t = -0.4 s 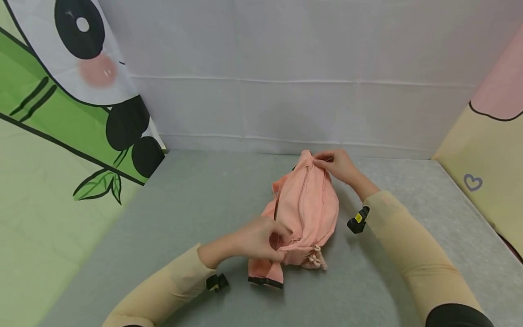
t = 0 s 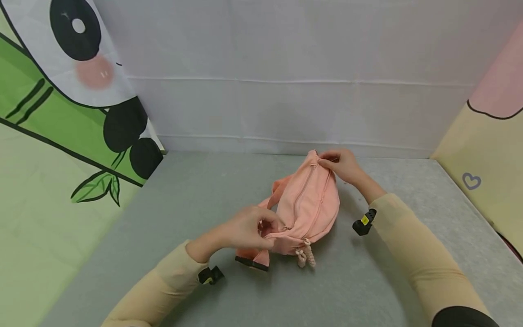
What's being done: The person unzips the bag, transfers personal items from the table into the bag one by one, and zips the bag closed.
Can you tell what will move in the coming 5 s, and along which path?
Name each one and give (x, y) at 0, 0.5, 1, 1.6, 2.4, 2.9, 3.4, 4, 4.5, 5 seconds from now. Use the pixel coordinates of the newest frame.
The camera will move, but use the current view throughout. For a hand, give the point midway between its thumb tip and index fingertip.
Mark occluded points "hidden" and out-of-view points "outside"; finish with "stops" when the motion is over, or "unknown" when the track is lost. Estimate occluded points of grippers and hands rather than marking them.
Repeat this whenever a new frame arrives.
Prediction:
left hand: (265, 238) (248, 222) (240, 210) (240, 191) (243, 178) (244, 183) (244, 184) (242, 190) (243, 188) (245, 183)
right hand: (310, 160) (325, 166) (341, 181) (348, 191) (343, 183) (339, 184) (343, 181) (352, 183) (348, 181) (342, 181)

